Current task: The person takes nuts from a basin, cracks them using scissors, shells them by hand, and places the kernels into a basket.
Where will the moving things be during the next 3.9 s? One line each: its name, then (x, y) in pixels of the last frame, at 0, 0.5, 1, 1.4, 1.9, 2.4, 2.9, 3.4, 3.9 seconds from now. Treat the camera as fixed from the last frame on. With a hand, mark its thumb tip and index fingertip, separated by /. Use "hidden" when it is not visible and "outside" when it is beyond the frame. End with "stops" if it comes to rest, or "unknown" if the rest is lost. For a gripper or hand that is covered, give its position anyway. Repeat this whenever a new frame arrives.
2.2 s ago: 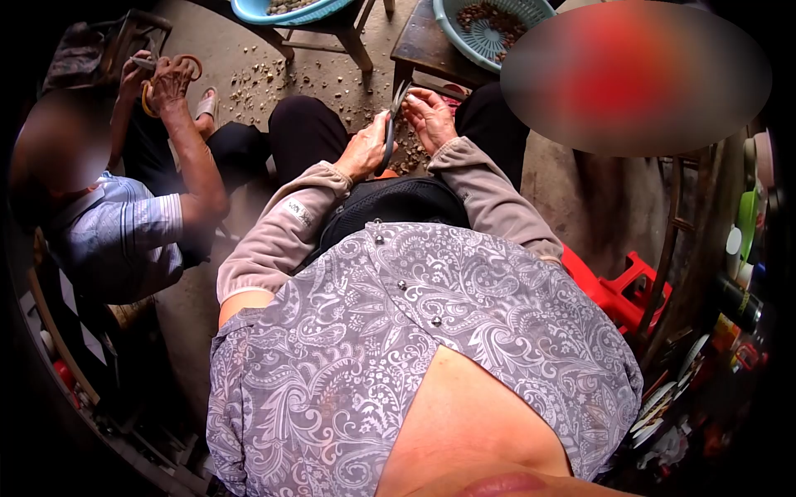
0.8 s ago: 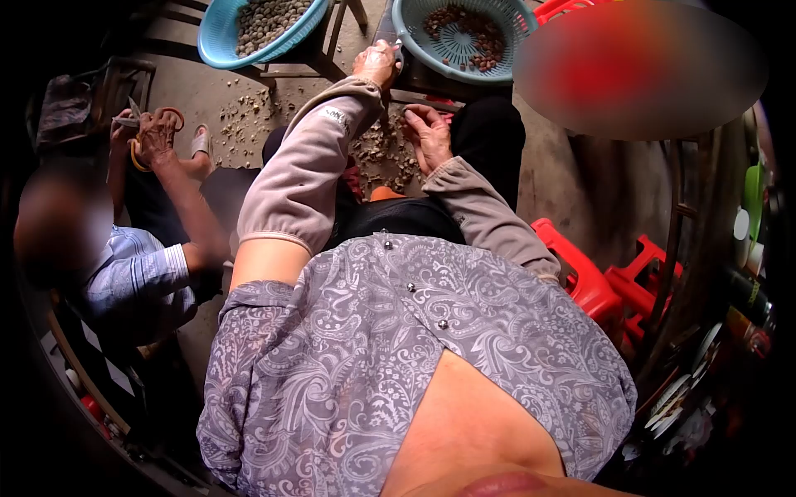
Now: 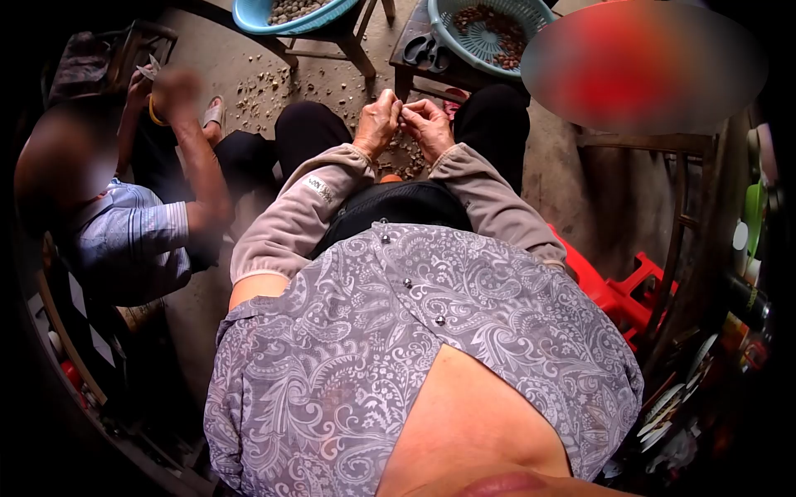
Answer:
left hand: (401, 101)/(395, 105) (394, 102)/(391, 108) (387, 111)/(384, 111) (381, 100)/(385, 105) (389, 100)/(387, 108) (379, 97)/(396, 106) (397, 110)/(398, 113) (374, 95)/(377, 97) (392, 96)/(397, 98)
right hand: (406, 108)/(407, 108) (400, 106)/(403, 105) (390, 111)/(394, 110) (401, 102)/(400, 101) (399, 104)/(399, 104) (395, 104)/(394, 105) (402, 103)/(403, 110) (407, 98)/(410, 104) (412, 95)/(413, 95)

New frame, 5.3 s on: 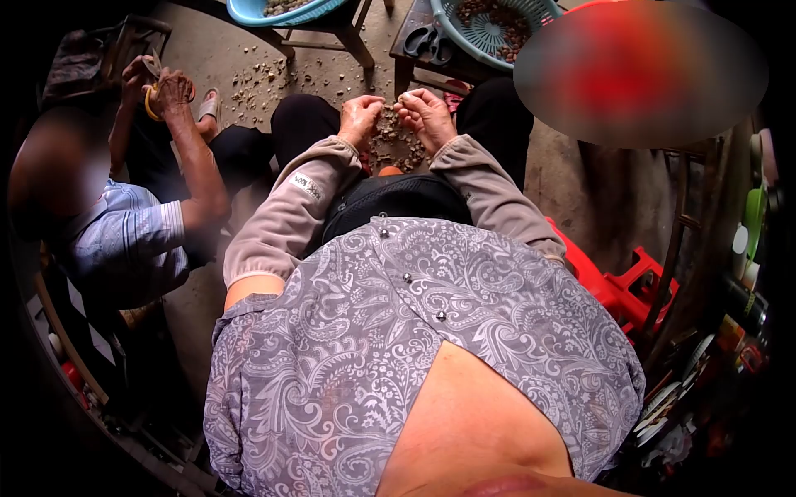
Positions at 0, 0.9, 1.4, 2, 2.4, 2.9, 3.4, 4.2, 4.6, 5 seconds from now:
small brown nut: hidden hidden hidden hidden hidden hidden hidden hidden outside (379, 46)
left hand: (382, 103)/(386, 101) (385, 93)/(397, 98) (396, 100)/(395, 104) (384, 101)/(391, 107) (382, 94)/(400, 108) (391, 100)/(391, 101) (471, 10)/(464, 4) outside outside (384, 47)/(388, 46)
right hand: (408, 94)/(406, 97) (408, 92)/(407, 88) (401, 101)/(402, 100) (403, 100)/(402, 99) (399, 103)/(404, 104) (408, 100)/(404, 109) (386, 135)/(404, 134) (402, 108)/(401, 100) (400, 107)/(398, 104) (425, 77)/(394, 81)

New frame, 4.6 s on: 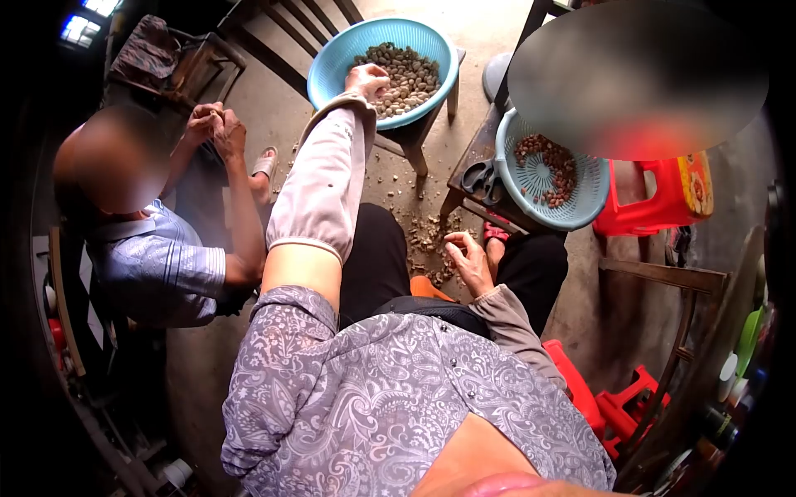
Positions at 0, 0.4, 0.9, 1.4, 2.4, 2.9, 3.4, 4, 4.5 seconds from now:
dark-handled scissors: (484, 178) (484, 178) (488, 185) (460, 188) (435, 250) (432, 252) (463, 192) (479, 175) (479, 175)
small brown nut: (384, 82) (448, 197) (460, 216) (470, 231) (459, 237) (448, 235) (472, 228) (468, 227) (448, 236)
left hand: (388, 80)/(387, 77) (452, 200)/(455, 198) (493, 189)/(489, 166) (459, 199)/(453, 182) (427, 261)/(429, 243) (430, 269)/(431, 249) (459, 202)/(447, 185) (466, 221)/(464, 219) (449, 240)/(444, 237)
right hand: (450, 244)/(449, 239) (478, 224)/(451, 220) (472, 242)/(466, 235) (477, 230)/(472, 229) (459, 236)/(458, 236) (454, 233)/(452, 233) (479, 232)/(478, 224) (473, 232)/(474, 222) (454, 236)/(453, 230)

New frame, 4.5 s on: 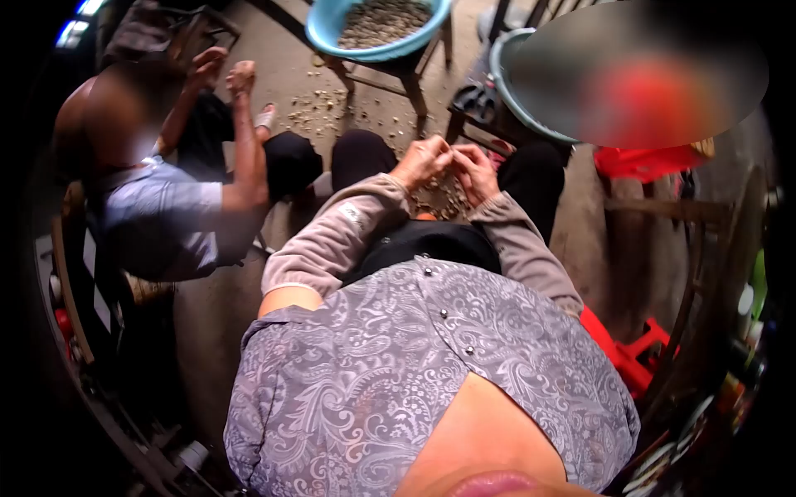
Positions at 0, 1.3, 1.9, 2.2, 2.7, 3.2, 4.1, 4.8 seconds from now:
small brown nut: (450, 150) (449, 158) (452, 157) (450, 156) (454, 157) (462, 160) (466, 153) (473, 152)
left hand: (452, 153)/(446, 152) (449, 159)/(441, 155) (446, 155)/(451, 156) (447, 156)/(451, 158) (448, 153)/(454, 157) (444, 140)/(448, 149) (453, 125)/(454, 119) (471, 105)/(471, 79)
right hand: (456, 151)/(455, 146) (450, 154)/(454, 156) (459, 154)/(459, 153) (456, 157)/(453, 150) (453, 156)/(456, 154) (466, 159)/(460, 161) (471, 152)/(471, 148) (472, 149)/(467, 154)

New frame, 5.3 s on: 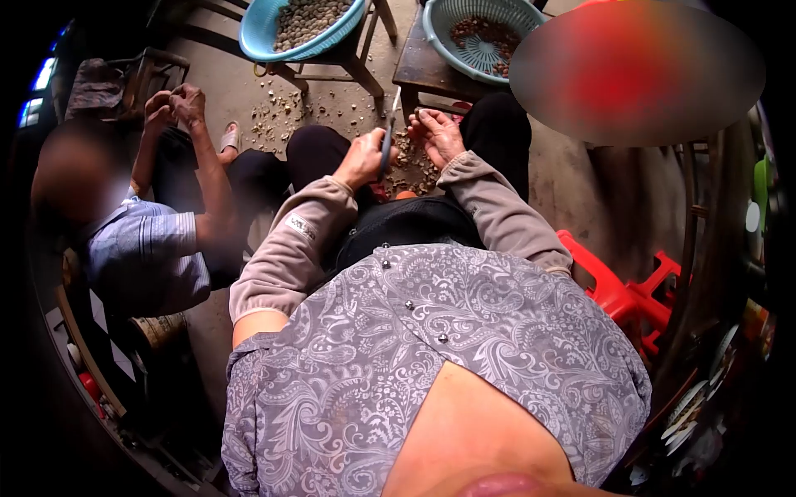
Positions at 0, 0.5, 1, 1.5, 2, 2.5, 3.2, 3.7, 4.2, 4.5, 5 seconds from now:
dark-handled scissors: (388, 134) (401, 140) (396, 147) (395, 79) (422, 58) stops
small brown nut: (414, 117) (413, 118) (411, 123) (415, 107) (428, 102) (406, 117) (405, 122) (403, 113) (404, 120) stops
left hand: (397, 151)/(390, 144) (401, 160)/(392, 133) (397, 167)/(392, 152) (396, 86)/(382, 72) (422, 69)/(419, 69) (405, 118)/(401, 116) (406, 127)/(400, 123) (395, 116)/(398, 110) (404, 125)/(401, 121) (402, 121)/(399, 122) (382, 123)/(388, 115)
right hand: (424, 112)/(422, 112) (415, 117)/(417, 119) (411, 120)/(412, 122) (426, 107)/(423, 101) (435, 105)/(434, 100) (412, 116)/(412, 114) (407, 121)/(410, 123) (411, 114)/(408, 111) (407, 119)/(409, 118) (406, 120)/(407, 121) (406, 115)/(407, 113)

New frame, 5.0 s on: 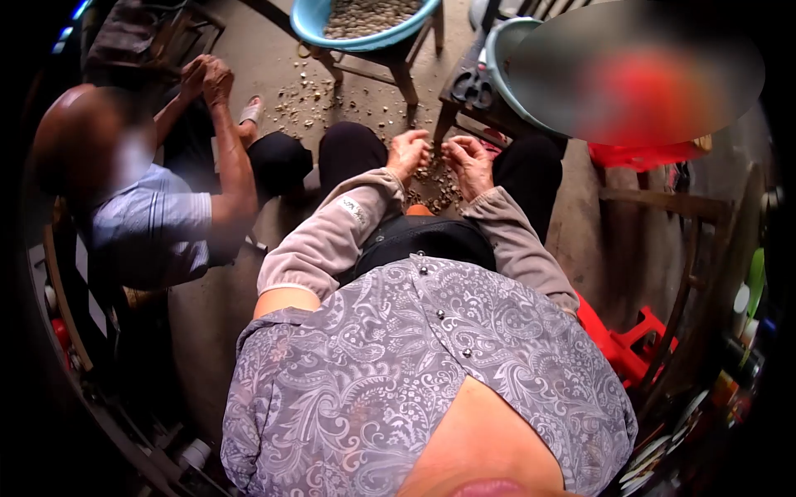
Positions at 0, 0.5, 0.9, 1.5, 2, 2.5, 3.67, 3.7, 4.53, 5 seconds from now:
left hand: (423, 141)/(430, 134) (436, 150)/(441, 151) (433, 110)/(435, 114) (457, 135)/(458, 124) (362, 130)/(343, 64) unknown
right hand: (453, 143)/(453, 140) (436, 145)/(440, 142) (436, 162)/(443, 151) (427, 177)/(433, 168) (431, 187)/(434, 176) (438, 163)/(437, 155) (444, 144)/(444, 131) (442, 143)/(443, 130) (446, 147)/(447, 134) (447, 145)/(446, 136)

